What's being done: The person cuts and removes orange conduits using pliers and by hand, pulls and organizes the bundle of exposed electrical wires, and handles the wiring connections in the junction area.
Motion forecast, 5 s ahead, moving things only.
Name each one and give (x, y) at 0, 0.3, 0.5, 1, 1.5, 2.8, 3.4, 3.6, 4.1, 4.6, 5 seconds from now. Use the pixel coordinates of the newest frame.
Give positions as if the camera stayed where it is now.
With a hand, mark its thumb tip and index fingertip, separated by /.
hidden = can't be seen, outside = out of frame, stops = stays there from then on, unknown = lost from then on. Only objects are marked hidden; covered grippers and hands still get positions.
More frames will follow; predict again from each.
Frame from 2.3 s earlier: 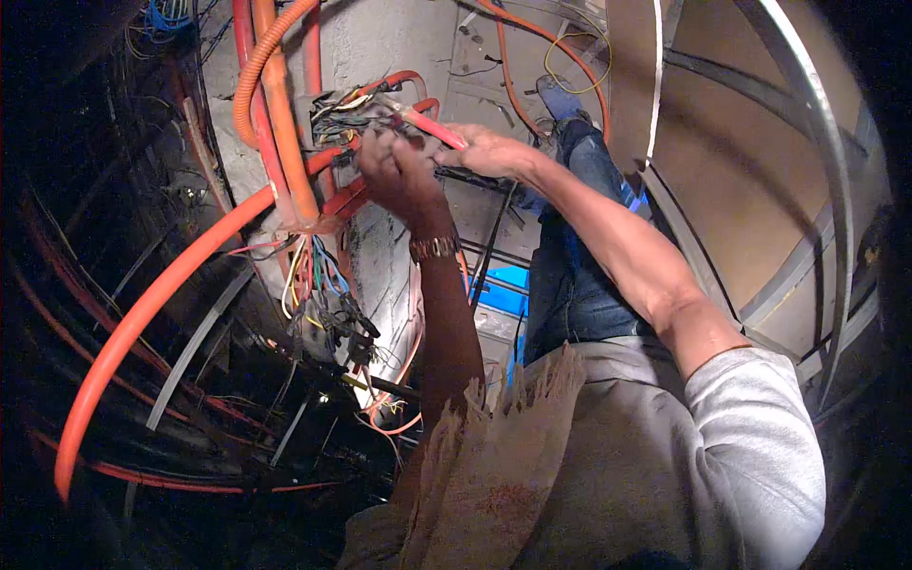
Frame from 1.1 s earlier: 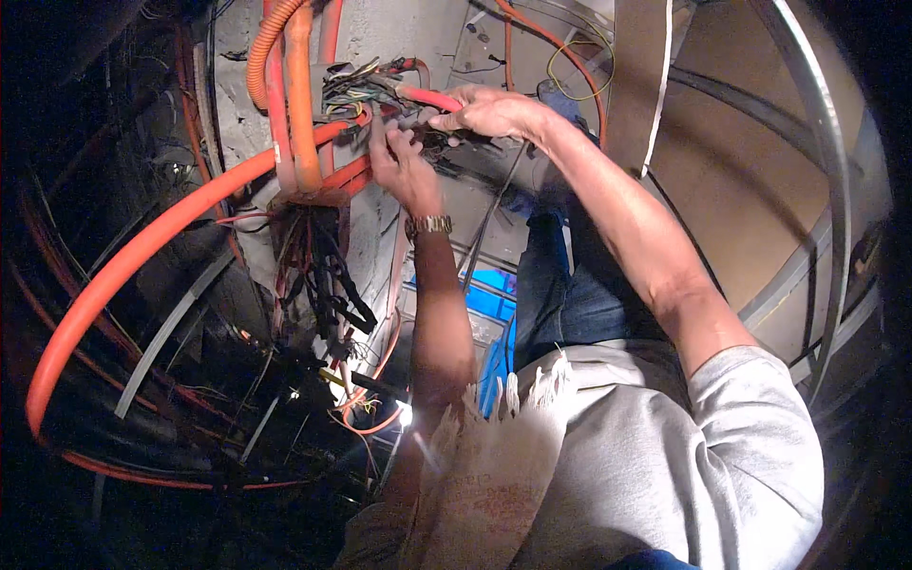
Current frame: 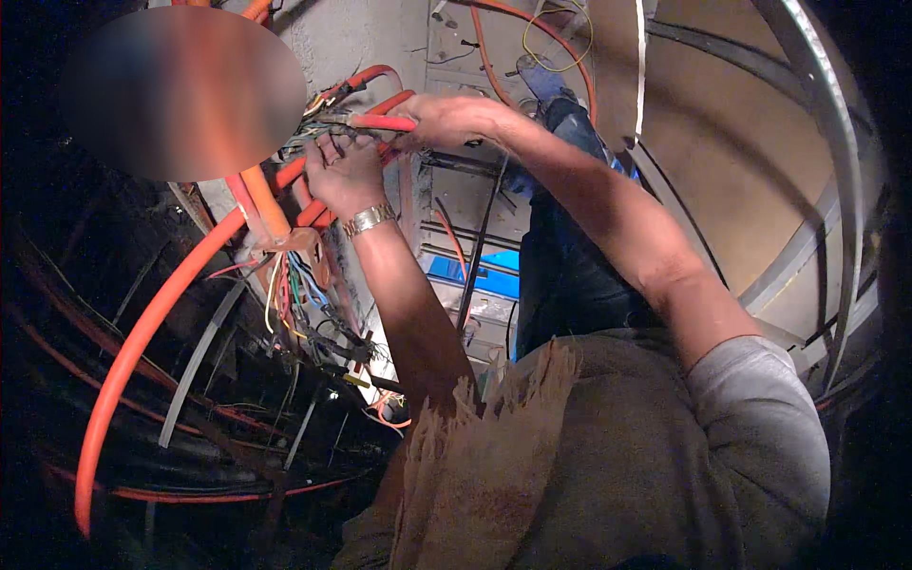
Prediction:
red-handled pliers: (375, 124) (376, 129) (382, 124) (444, 120) (433, 150) (379, 148) (393, 150) (390, 136) (380, 138) (357, 104) (359, 119)
left hand: (303, 144)/(318, 137) (326, 135)/(326, 127) (355, 143)/(333, 124) (317, 150)/(296, 140) (316, 145)/(298, 131) (299, 140)/(310, 138) (312, 138)/(312, 135) (312, 142)/(310, 134) (304, 147)/(307, 136) (311, 150)/(311, 134) (300, 147)/(306, 145)
right hand: (395, 153)/(378, 137) (393, 158)/(381, 145) (405, 147)/(391, 136) (464, 153)/(457, 128) (452, 175)/(444, 164) (392, 179)/(393, 173) (426, 178)/(415, 155) (435, 156)/(418, 132) (411, 174)/(399, 156) (414, 106)/(390, 88) (423, 120)/(424, 106)

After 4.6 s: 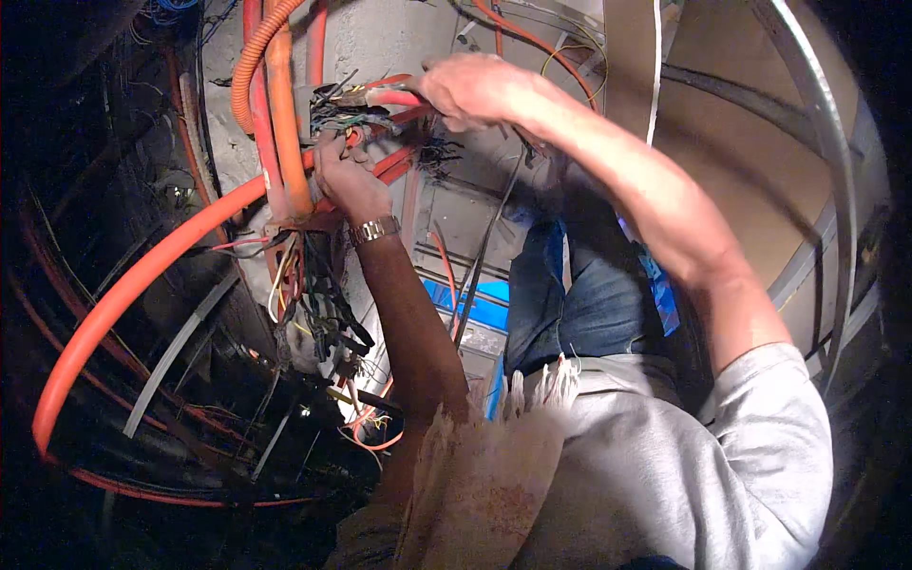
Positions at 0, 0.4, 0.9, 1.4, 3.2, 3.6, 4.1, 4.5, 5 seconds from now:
red-handled pliers: (395, 100) (396, 114) (383, 109) (378, 104) (399, 166) (389, 155) (391, 152) (391, 155) (389, 140)
left hand: (337, 140)/(338, 125) (328, 134)/(333, 134) (331, 132)/(333, 138) (331, 130)/(337, 131) (325, 124)/(335, 125) (327, 123)/(341, 127) (326, 121)/(342, 127) (326, 124)/(346, 133) (335, 121)/(349, 129)
right hand: (452, 110)/(429, 90) (460, 124)/(462, 111) (441, 112)/(431, 105) (393, 97)/(403, 87) (408, 198)/(400, 194) (398, 173)/(387, 182) (397, 161)/(393, 178) (386, 173)/(404, 197) (398, 175)/(402, 155)

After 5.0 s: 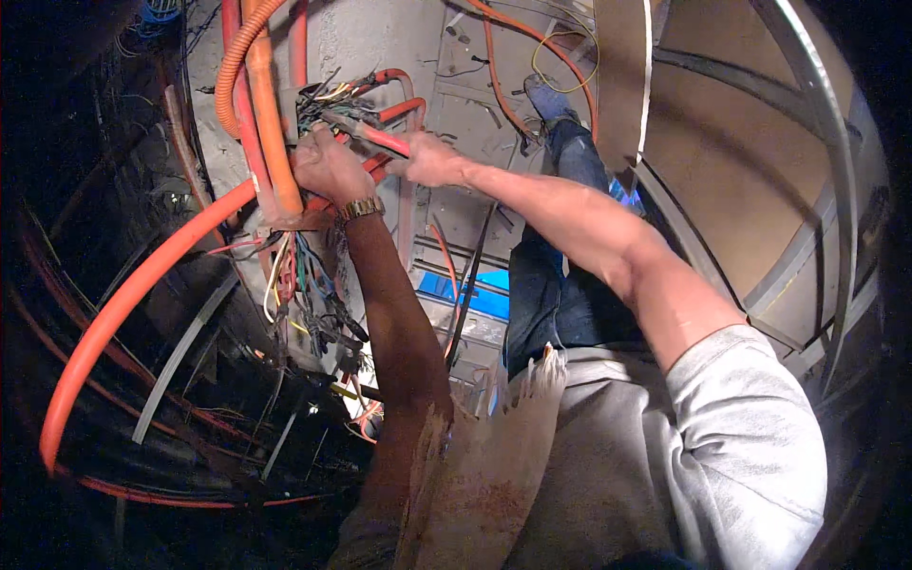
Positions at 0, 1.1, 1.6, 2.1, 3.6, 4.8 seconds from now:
red-handled pliers: (376, 140) (374, 154) (370, 158) (380, 138) (535, 138) (528, 135)
orange corrugated flexible conduit: (251, 30) (251, 30) (251, 30) (251, 30) outside outside
left hand: (320, 125)/(334, 132) (314, 132)/(329, 146) (312, 130)/(327, 139) (314, 126)/(333, 138) (215, 84)/(221, 103) (233, 110)/(228, 175)
right hand: (387, 174)/(390, 154) (371, 166)/(388, 188) (362, 175)/(382, 193) (402, 153)/(402, 128) (526, 155)/(522, 142) (525, 161)/(517, 144)

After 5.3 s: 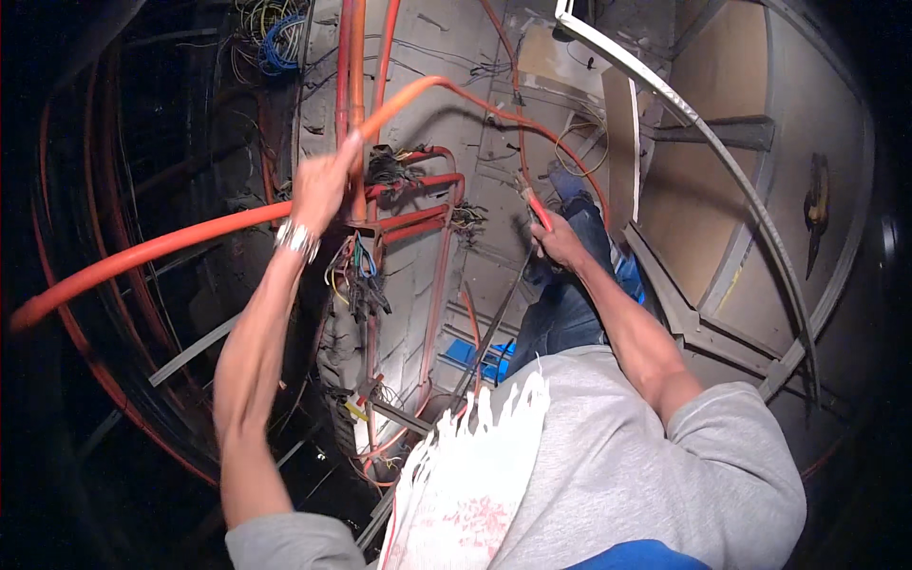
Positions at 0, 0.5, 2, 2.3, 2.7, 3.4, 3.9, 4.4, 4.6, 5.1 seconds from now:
red-handled pliers: (536, 208) (532, 214) (435, 162) (439, 164) (445, 177) (449, 184) (459, 193) (413, 172) (418, 149) (431, 191)
orange corrugated flexible conduit: (435, 81) (453, 70) (386, 77) (374, 73) (356, 87) (350, 89) (345, 83) (347, 84) (345, 87) (344, 95)
left hand: (347, 144)/(326, 190) (323, 142)/(302, 187) (344, 104)/(326, 147) (346, 96)/(327, 138) (342, 100)/(331, 140) (340, 96)/(333, 129) (331, 94)/(336, 116) (331, 95)/(333, 125) (330, 96)/(329, 127) (332, 105)/(328, 134)
right hand: (530, 227)/(529, 221) (527, 231)/(532, 211) (456, 170)/(452, 163) (466, 169)/(465, 167) (470, 186)/(472, 185) (486, 197)/(480, 195) (479, 220)/(458, 200) (417, 202)/(410, 193) (414, 165)/(406, 161) (437, 224)/(421, 210)

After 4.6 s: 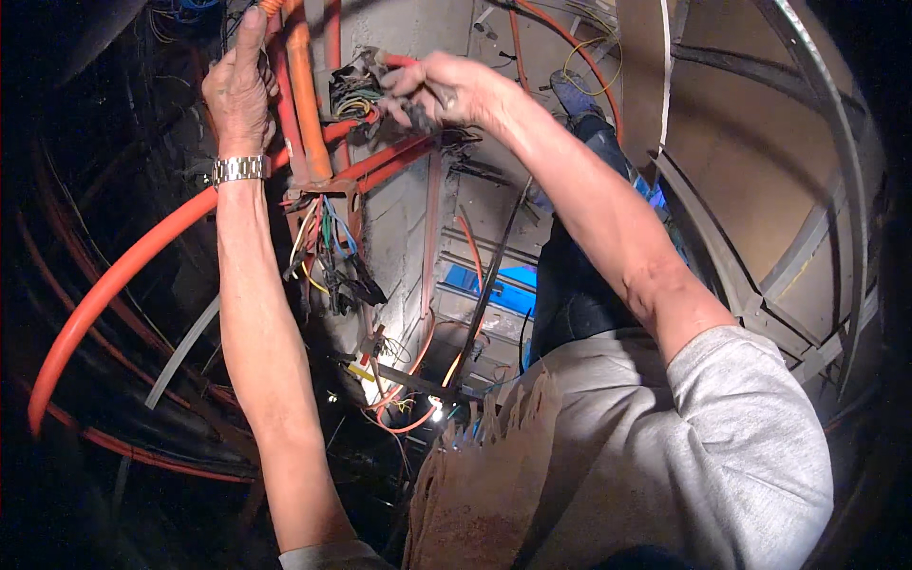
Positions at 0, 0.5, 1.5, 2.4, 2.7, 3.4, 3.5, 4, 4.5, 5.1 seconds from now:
red-handled pliers: (395, 71) (418, 125) (391, 118) (378, 124) (381, 132) (404, 134) (395, 139) (385, 127) stops
orange corrugated flexible conduit: (272, 6) (270, 17) outside outside outside outside outside (275, 6) (267, 20) (270, 13)
right hand: (391, 93)/(379, 89) (431, 168)/(407, 151) (406, 145)/(407, 131) (377, 156)/(377, 161) (382, 159)/(391, 166) (395, 165)/(396, 165) (395, 165)/(393, 163) (385, 156)/(373, 134) (384, 135)/(370, 147) (366, 152)/(382, 174)

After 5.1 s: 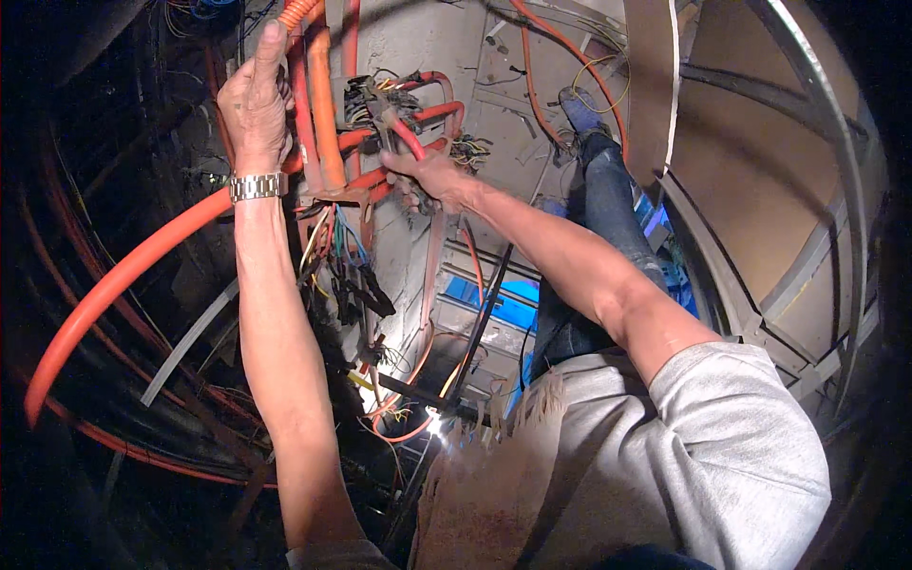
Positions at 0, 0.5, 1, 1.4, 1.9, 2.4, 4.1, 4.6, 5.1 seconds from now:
red-handled pliers: (400, 135) (394, 137) (398, 132) (422, 156) (512, 163) (630, 151) (719, 123) (728, 89) (725, 85)
orange corrugated flexible conduit: (299, 9) (312, 2) outside outside outside (639, 63) (696, 12) outside outside
left hand: (277, 29)/(277, 73) (277, 34)/(293, 57) (276, 38)/(296, 77) (259, 35)/(255, 96) outside/(214, 42) (583, 187)/(538, 207) (506, 298)/(501, 282) (459, 298)/(452, 282) (478, 308)/(475, 293)
right hand: (382, 158)/(397, 181) (387, 165)/(407, 176) (401, 169)/(406, 151) (436, 188)/(428, 174) (511, 200)/(506, 187) (610, 171)/(606, 162) (690, 127)/(692, 124) (697, 89)/(698, 93) (700, 85)/(701, 83)

